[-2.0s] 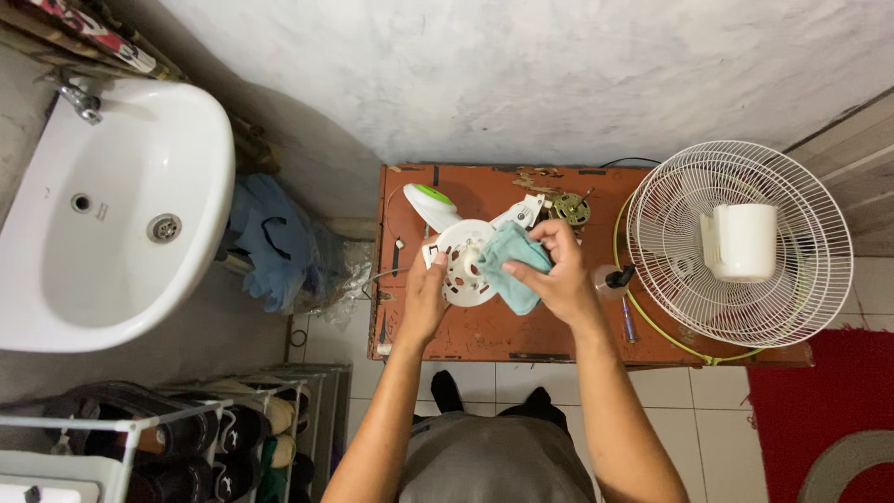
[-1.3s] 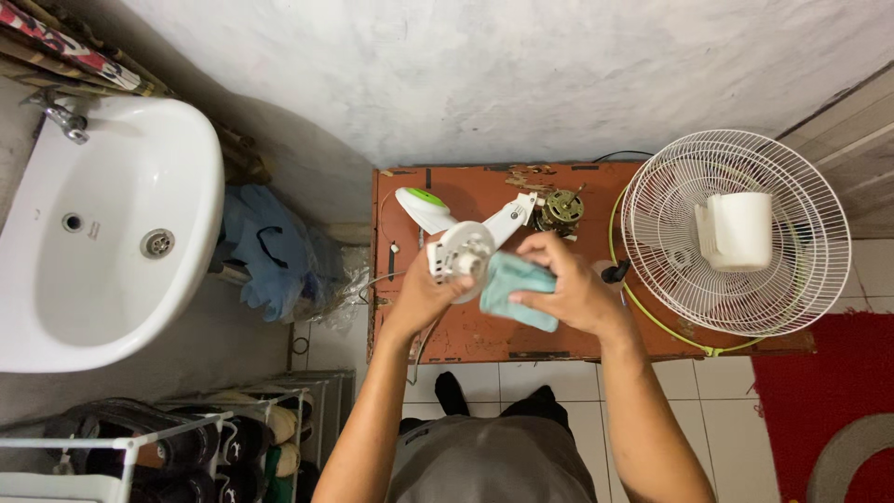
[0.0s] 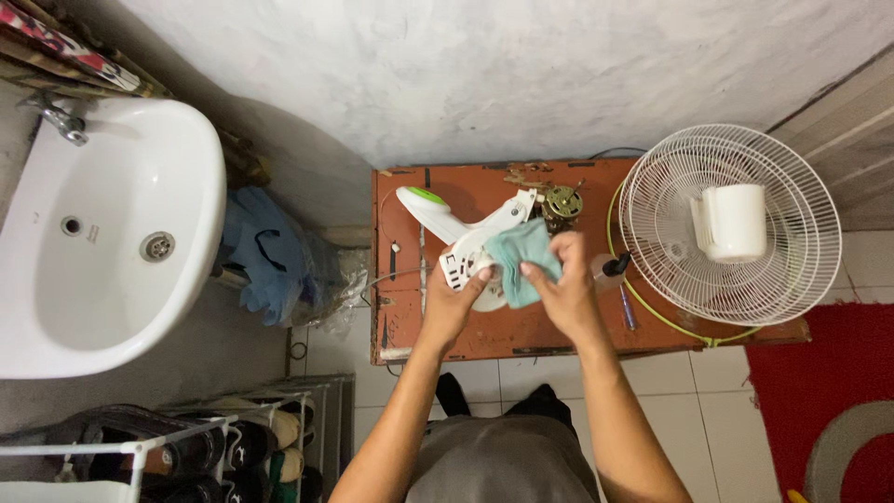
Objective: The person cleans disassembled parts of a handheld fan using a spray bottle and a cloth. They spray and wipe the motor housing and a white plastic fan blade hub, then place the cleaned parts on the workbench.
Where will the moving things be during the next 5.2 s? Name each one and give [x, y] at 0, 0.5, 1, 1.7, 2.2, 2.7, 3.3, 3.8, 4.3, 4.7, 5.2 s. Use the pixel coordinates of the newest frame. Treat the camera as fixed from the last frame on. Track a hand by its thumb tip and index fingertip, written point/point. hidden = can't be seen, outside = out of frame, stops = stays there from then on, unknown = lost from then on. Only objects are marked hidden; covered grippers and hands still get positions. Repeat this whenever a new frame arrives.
round white slotted plastic fan part: [476, 270] [490, 279] [501, 272] [577, 227] [609, 212] [635, 204] [641, 212] [641, 204] [591, 210] [536, 216] [502, 216]
teal cleaning cloth: [522, 260] [546, 263] [549, 269] [627, 227] [649, 220] [656, 233] [664, 247] [723, 207] [652, 212] [586, 232] [549, 221]
left hand: [488, 271]/[474, 245] [486, 273]/[482, 249] [488, 261]/[491, 243] [559, 217]/[562, 207] [588, 216]/[585, 196] [636, 228]/[615, 199] [646, 238]/[619, 211] [625, 217]/[605, 188] [564, 211]/[564, 192] [509, 200]/[526, 198] [481, 198]/[497, 201]
right hand: [524, 263]/[549, 247] [540, 276]/[538, 259] [534, 273]/[537, 261] [611, 232]/[614, 221] [629, 224]/[629, 216] [643, 226]/[645, 220] [648, 244]/[649, 238] [715, 200]/[721, 195] [638, 204]/[644, 201] [565, 227]/[572, 222] [529, 218]/[531, 218]

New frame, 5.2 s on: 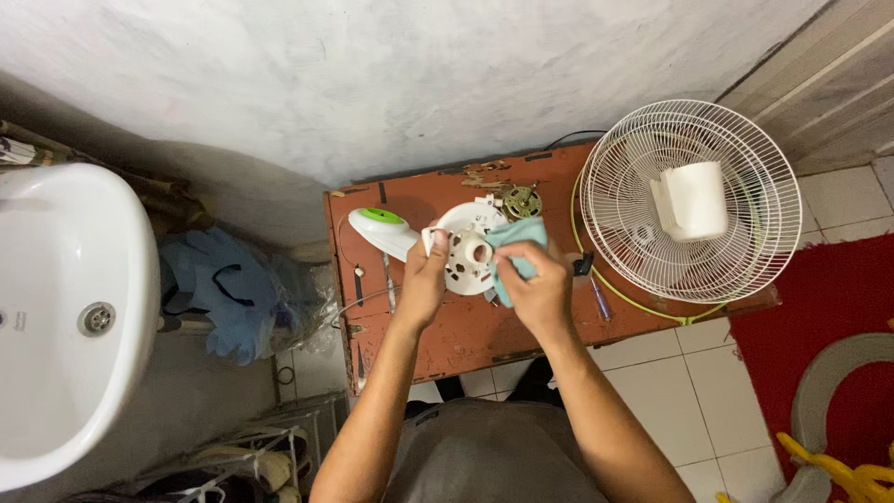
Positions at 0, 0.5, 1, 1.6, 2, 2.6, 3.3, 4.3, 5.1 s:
round white slotted plastic fan part: [468, 247] [437, 214] [493, 213] [459, 233] [443, 225] [457, 263] [459, 243] [458, 241] [460, 232]
teal cleaning cloth: [517, 253] [497, 289] [519, 273] [516, 238] [489, 270] [498, 258] [519, 250] [518, 263] [518, 267]
left hand: [442, 234]/[461, 230] [386, 202]/[417, 196] [406, 218]/[455, 197] [462, 255]/[463, 241] [441, 248]/[440, 233] [449, 275]/[450, 250] [449, 252]/[450, 236] [449, 256]/[453, 241] [461, 261]/[457, 243]
right hand: [495, 252]/[497, 253] [485, 292]/[486, 288] [532, 233]/[522, 234] [493, 235]/[499, 231] [472, 271]/[473, 264] [488, 269]/[490, 261] [500, 249]/[504, 242] [500, 257]/[505, 253] [497, 266]/[501, 261]

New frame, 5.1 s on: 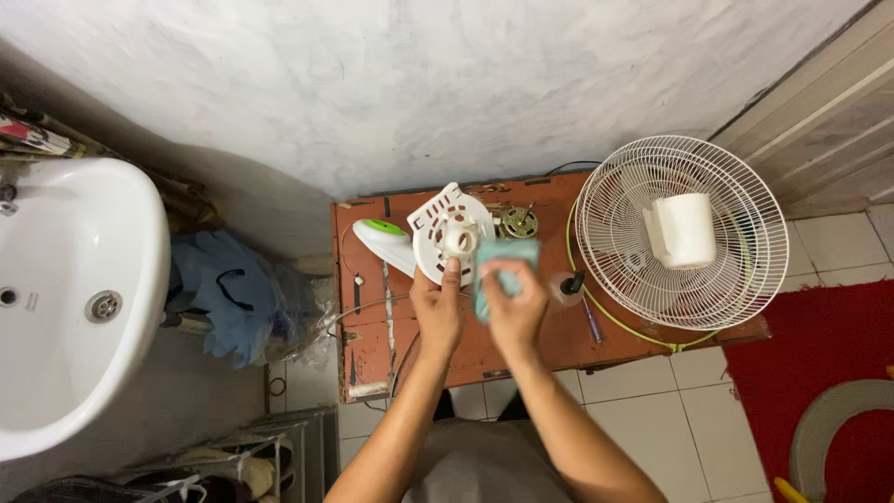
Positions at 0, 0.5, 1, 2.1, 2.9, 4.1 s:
round white slotted plastic fan part: [453, 236] [493, 225] [535, 224] [595, 264] [581, 262] [555, 238]
teal cleaning cloth: [504, 272] [537, 265] [629, 213] [638, 255] [634, 242] [593, 284]
left hand: [451, 263]/[449, 247] [491, 256]/[494, 243] [523, 247]/[518, 231] [571, 251]/[579, 250] [564, 249]/[563, 242] [543, 249]/[532, 227]
right hand: [485, 271]/[489, 266] [518, 261]/[522, 258] [615, 211]/[620, 208] [623, 264]/[626, 262] [613, 247]/[617, 244] [587, 252]/[575, 256]

